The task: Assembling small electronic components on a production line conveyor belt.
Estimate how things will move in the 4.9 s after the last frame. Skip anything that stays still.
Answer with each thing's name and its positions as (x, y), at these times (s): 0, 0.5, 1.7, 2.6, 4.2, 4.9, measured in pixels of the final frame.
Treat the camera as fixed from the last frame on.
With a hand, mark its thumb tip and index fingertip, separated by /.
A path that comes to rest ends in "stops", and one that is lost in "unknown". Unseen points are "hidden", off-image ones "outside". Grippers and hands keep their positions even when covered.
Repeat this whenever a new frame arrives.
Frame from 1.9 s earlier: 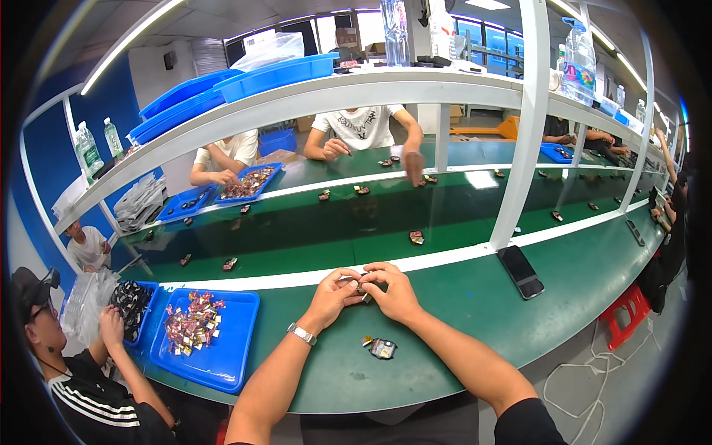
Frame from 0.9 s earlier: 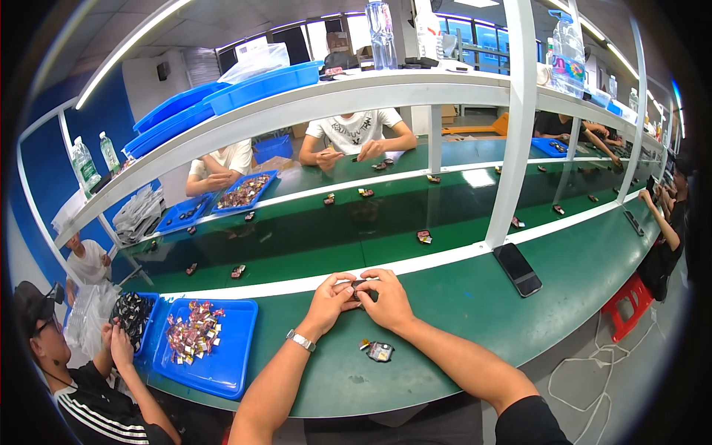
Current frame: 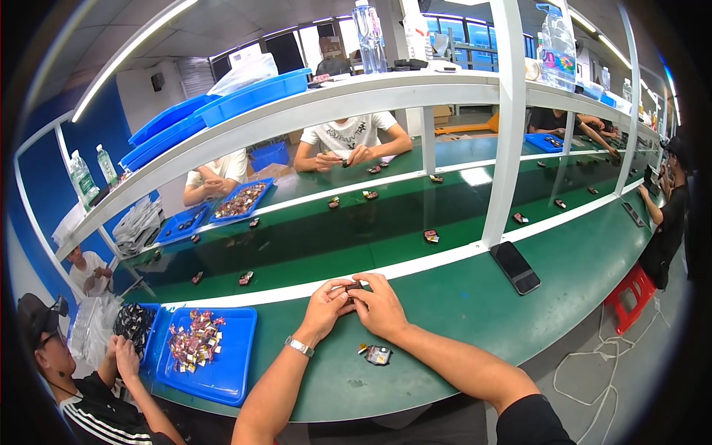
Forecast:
small black electronic module: (355, 289) (355, 293) (357, 292) (354, 290) (349, 289) (433, 242)
right hand: (356, 301)/(352, 293) (359, 294)/(357, 290) (357, 298)/(354, 292) (358, 296)/(352, 290) (353, 303)/(351, 287) (454, 243)/(459, 246)

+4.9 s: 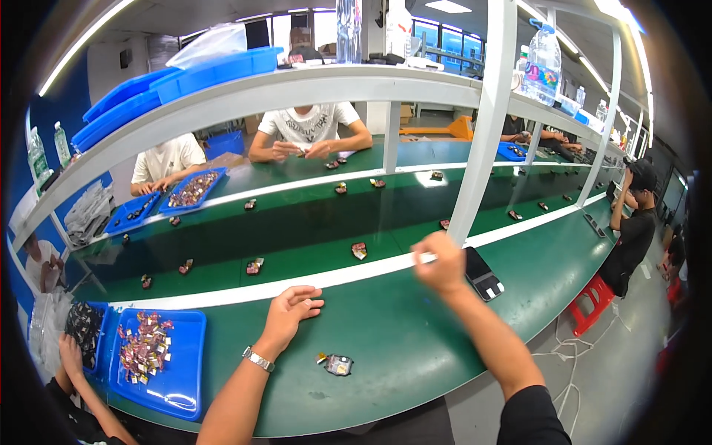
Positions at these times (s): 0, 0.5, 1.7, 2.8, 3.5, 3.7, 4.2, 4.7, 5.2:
small black electronic module: (255, 266) (255, 266) (255, 266) (299, 256) (304, 303) stops
left hand: (309, 301)/(313, 290) (317, 305)/(323, 302) (313, 306)/(318, 304) (273, 286)/(275, 285) (298, 298)/(303, 292) (300, 303)/(306, 291) (305, 314)/(314, 294) stops
right hand: (417, 246)/(422, 249) (455, 222)/(460, 222) (471, 225)/(472, 225) (295, 268)/(306, 248) (318, 310)/(308, 303) (316, 314)/(311, 307) (323, 319)/(320, 314) (317, 308)/(314, 305) (314, 313)/(314, 309)

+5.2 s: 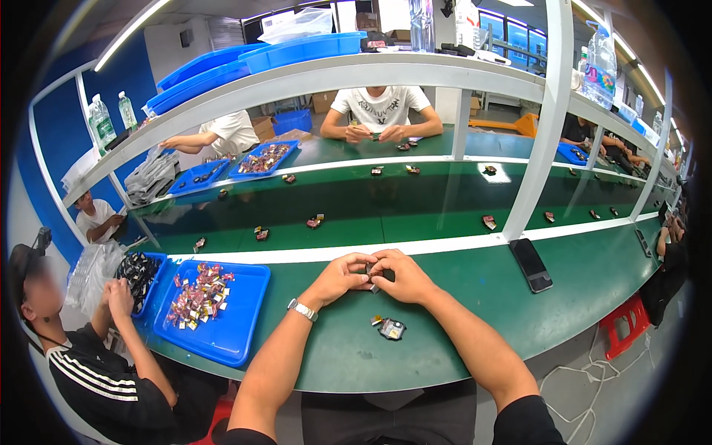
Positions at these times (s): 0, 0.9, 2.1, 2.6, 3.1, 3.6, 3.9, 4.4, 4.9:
small black electronic module: (369, 274) (369, 272) (366, 266) (367, 266) (368, 265) (367, 262) (366, 263) (406, 241) (439, 223)
small black electronic module: (315, 221) (315, 221) (315, 221) (315, 221) (315, 221) (315, 221) (315, 221) (315, 221) (356, 218)
left hand: (367, 278)/(375, 261) (363, 271)/(371, 260) (359, 265)/(364, 255) (360, 264)/(367, 254) (361, 264)/(369, 255) (362, 264)/(368, 253) (361, 261)/(366, 249) stops
right hand: (375, 279)/(375, 275) (371, 277)/(369, 271) (367, 273)/(363, 265) (371, 271)/(372, 264) (371, 268)/(372, 262) (371, 266)/(371, 259) (367, 269)/(369, 256) (407, 225)/(403, 211) (379, 231)/(373, 216)

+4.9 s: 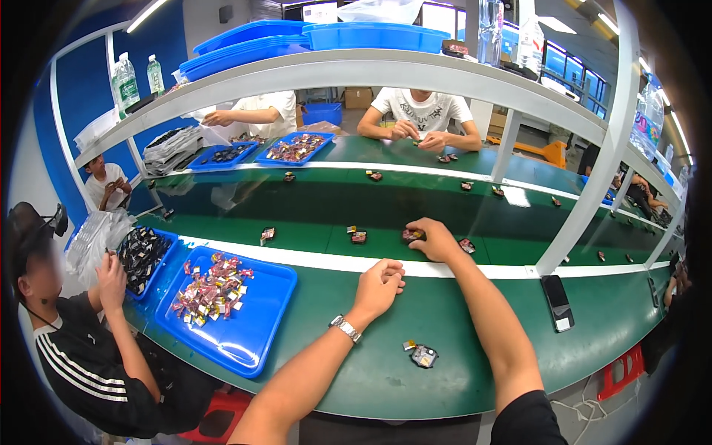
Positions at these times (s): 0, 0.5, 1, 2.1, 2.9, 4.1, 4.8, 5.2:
small black electronic module: (412, 235) (423, 276) (419, 273) (420, 286) (416, 283) (410, 281) stops
right hand: (414, 245)/(410, 228) (407, 281)/(415, 255) (409, 277)/(407, 264) (407, 283)/(407, 278) (406, 281)/(403, 277) (403, 281)/(401, 277) stops

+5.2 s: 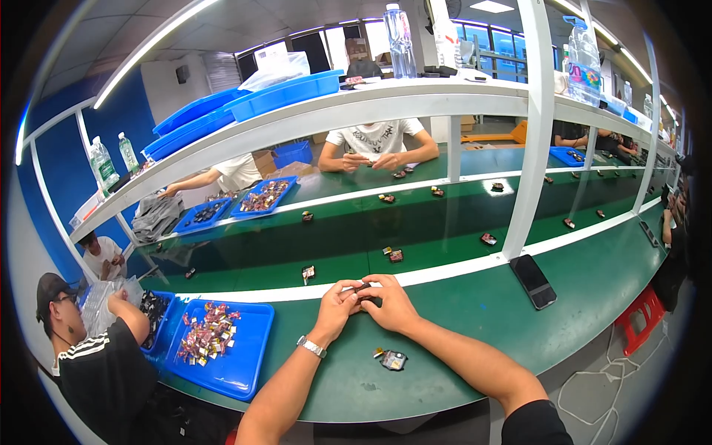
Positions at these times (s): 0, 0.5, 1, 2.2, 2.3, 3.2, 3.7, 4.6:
small black electronic module: (364, 293) (367, 292) (369, 297) (362, 296) (363, 296) (385, 253) (439, 249) (439, 249)
small black electronic module: (395, 255) (395, 255) (395, 255) (395, 255) (395, 255) (395, 255) (425, 254) (352, 318)
left hand: (356, 295)/(361, 285) (357, 295)/(360, 285) (355, 295)/(359, 285) (358, 295)/(363, 285) (358, 295)/(363, 285) (365, 292)/(364, 276) (362, 291)/(366, 283) (370, 301)/(375, 289)
right hand: (366, 301)/(362, 297) (367, 300)/(362, 296) (369, 303)/(360, 293) (369, 298)/(367, 293) (369, 298)/(367, 293) (393, 257)/(398, 253) (437, 251)/(448, 237) (385, 308)/(381, 302)

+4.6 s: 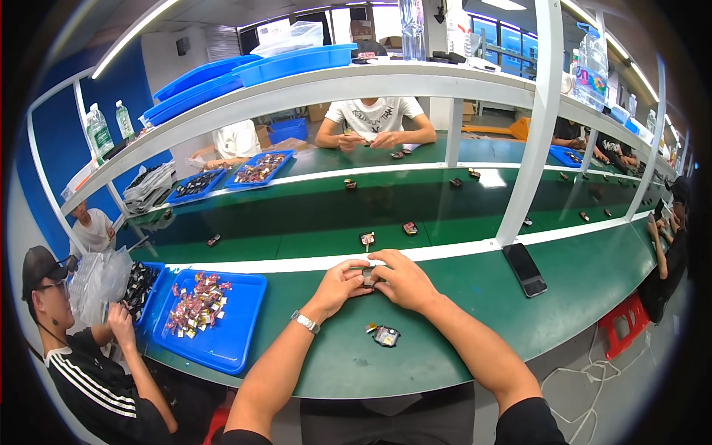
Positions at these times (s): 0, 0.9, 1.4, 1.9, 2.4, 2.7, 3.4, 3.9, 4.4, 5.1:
small black electronic module: (369, 275) (375, 275) (376, 273) (381, 268) (384, 269) (381, 268) (371, 272) (376, 272) (361, 240) (391, 237)
small black electronic module: (367, 239) (367, 239) (367, 239) (367, 239) (367, 239) (367, 239) (367, 239) (367, 239) (367, 239) (455, 240)
left hand: (363, 277)/(369, 264) (364, 279)/(368, 267) (361, 276)/(365, 266) (359, 275)/(361, 265) (357, 274)/(360, 265) (360, 274)/(362, 264) (360, 273)/(364, 264) (362, 274)/(364, 266) (349, 232)/(348, 228) (352, 261)/(354, 259)
right hand: (378, 284)/(375, 277) (374, 285)/(373, 282) (369, 282)/(366, 276) (366, 282)/(363, 275) (367, 283)/(362, 275) (367, 281)/(363, 273) (369, 278)/(371, 272) (369, 277)/(373, 273) (423, 245)/(437, 231) (408, 251)/(417, 225)

